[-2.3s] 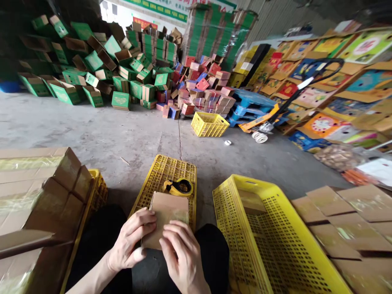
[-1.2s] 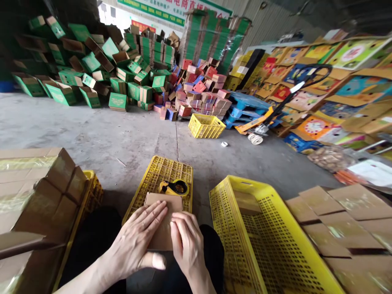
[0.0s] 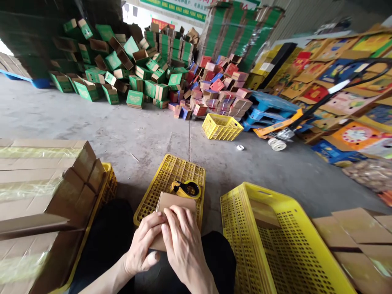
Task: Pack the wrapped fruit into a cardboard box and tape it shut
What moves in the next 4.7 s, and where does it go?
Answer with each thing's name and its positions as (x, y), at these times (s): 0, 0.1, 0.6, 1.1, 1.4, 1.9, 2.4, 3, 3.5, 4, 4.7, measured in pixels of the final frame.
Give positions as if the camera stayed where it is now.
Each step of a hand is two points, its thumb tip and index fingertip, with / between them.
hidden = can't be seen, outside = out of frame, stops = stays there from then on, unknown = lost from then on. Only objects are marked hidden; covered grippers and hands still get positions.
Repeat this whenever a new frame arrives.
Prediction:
small taped brown cardboard box: (173, 219) (174, 218) (175, 221) (175, 227) (175, 227) (176, 227) (176, 229) (176, 229) (175, 231) (175, 221) (175, 227)
left hand: (158, 259)/(167, 225) (157, 262)/(166, 224) (156, 263)/(166, 227) (156, 267)/(165, 230) (169, 263)/(170, 230) (182, 265)/(184, 237) (187, 265)/(186, 236) (186, 279)/(191, 229) (161, 278)/(176, 248) (150, 248)/(163, 226) (154, 250)/(168, 216)
right hand: (167, 223)/(163, 211) (164, 219)/(159, 210) (165, 225)/(159, 208) (183, 264)/(173, 240) (195, 258)/(184, 240) (206, 229)/(191, 223) (209, 251)/(194, 235) (210, 263)/(191, 248) (202, 239)/(193, 222) (178, 235)/(173, 215) (172, 252)/(164, 230)

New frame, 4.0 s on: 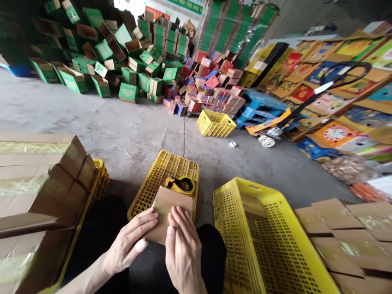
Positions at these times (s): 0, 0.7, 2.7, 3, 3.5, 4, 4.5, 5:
small taped brown cardboard box: (170, 216) (169, 221) (141, 208) (163, 212) stops
left hand: (144, 242)/(157, 221) (149, 244)/(162, 211) (112, 223)/(119, 203) (133, 221)/(131, 202) (138, 222)/(137, 204) (157, 222)/(155, 203) (172, 226)/(172, 208) (145, 218)/(147, 199)
right hand: (173, 228)/(168, 209) (166, 245)/(159, 224) (168, 219)/(170, 211) (184, 219)/(191, 211) (178, 224)/(191, 209) (166, 222)/(177, 206) (169, 226)/(177, 208) (167, 224)/(177, 207)

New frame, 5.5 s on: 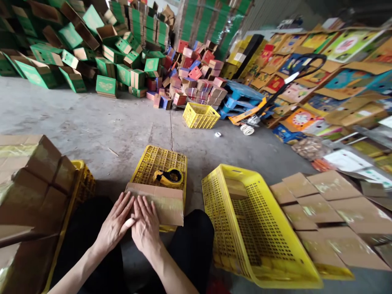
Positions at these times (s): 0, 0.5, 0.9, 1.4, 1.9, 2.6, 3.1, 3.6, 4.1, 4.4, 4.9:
left hand: (133, 218)/(133, 198) (151, 219)/(147, 195) (169, 227)/(167, 201) (166, 223)/(167, 200) (165, 221)/(167, 199) (167, 225)/(166, 199) (141, 206)/(137, 188) (140, 202)/(128, 184) (135, 194)/(124, 181) (134, 196)/(125, 183) (128, 194)/(126, 183)
right hand: (133, 215)/(136, 198) (170, 209)/(176, 195) (172, 219)/(179, 203) (180, 221)/(180, 209) (188, 201)/(182, 196) (180, 219)/(181, 209) (180, 208)/(180, 201) (177, 195)/(176, 193) (176, 197)/(174, 200) (175, 203)/(182, 194) (147, 208)/(156, 193)

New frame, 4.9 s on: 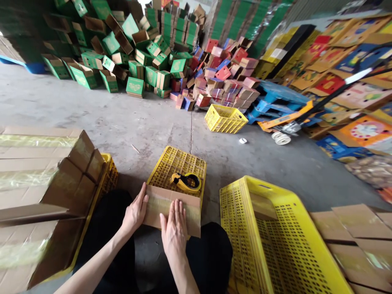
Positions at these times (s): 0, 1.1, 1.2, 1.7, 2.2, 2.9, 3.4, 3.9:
small taped brown cardboard box: (171, 212) (169, 211) (170, 209) (171, 218) (170, 219) (184, 218) (170, 217) (166, 212)
left hand: (146, 196)/(144, 183) (150, 203)/(149, 188) (151, 202)/(148, 188) (152, 209)/(150, 191) (149, 206)/(147, 190) (152, 219)/(165, 195) (152, 243)/(162, 208) (144, 224)/(155, 202)
right hand: (162, 214)/(173, 199) (193, 214)/(201, 201) (196, 214)/(202, 201) (203, 226)/(201, 214) (204, 233)/(201, 213) (156, 232)/(179, 208) (163, 247)/(179, 216) (173, 240)/(186, 211)

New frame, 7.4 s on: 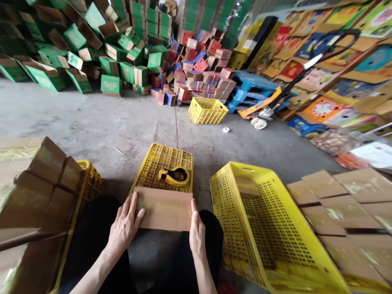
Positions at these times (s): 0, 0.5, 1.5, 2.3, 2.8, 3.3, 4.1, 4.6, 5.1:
small taped brown cardboard box: (162, 209) (163, 208) (162, 210) (163, 211) (161, 208) (161, 208) (150, 204) (148, 204) (148, 207)
left hand: (142, 210)/(136, 192) (139, 209)/(136, 192) (131, 206)/(135, 194) (136, 205)/(131, 193) (132, 201)/(130, 194) (130, 210)/(138, 195) (135, 223)/(138, 211) (131, 221)/(135, 203) (136, 211)/(144, 203)
right hand: (195, 210)/(191, 200) (176, 229)/(194, 212) (150, 220)/(158, 200) (185, 224)/(199, 203) (174, 223)/(186, 208) (150, 228)/(152, 212) (139, 201)/(136, 186) (141, 226)/(139, 203) (159, 214)/(155, 194)

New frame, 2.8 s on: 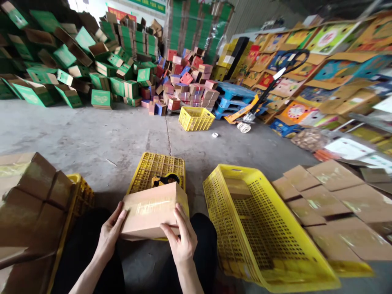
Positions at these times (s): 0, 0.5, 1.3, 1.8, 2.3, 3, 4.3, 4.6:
small taped brown cardboard box: (153, 212) (152, 210) (142, 206) (140, 207) (139, 209) (140, 212) (138, 209) (138, 209)
left hand: (125, 209)/(122, 202) (122, 215)/(130, 202) (128, 226)/(129, 215) (124, 225)/(127, 208) (128, 215)/(136, 206) (150, 235)/(152, 198) (145, 237)/(151, 212) (145, 236)/(151, 213)
right hand: (165, 223)/(175, 207) (142, 229)/(143, 212) (130, 204)/(127, 190) (134, 228)/(130, 206) (150, 215)/(145, 196) (140, 242)/(152, 213) (166, 239)/(158, 214) (164, 234)/(155, 216)

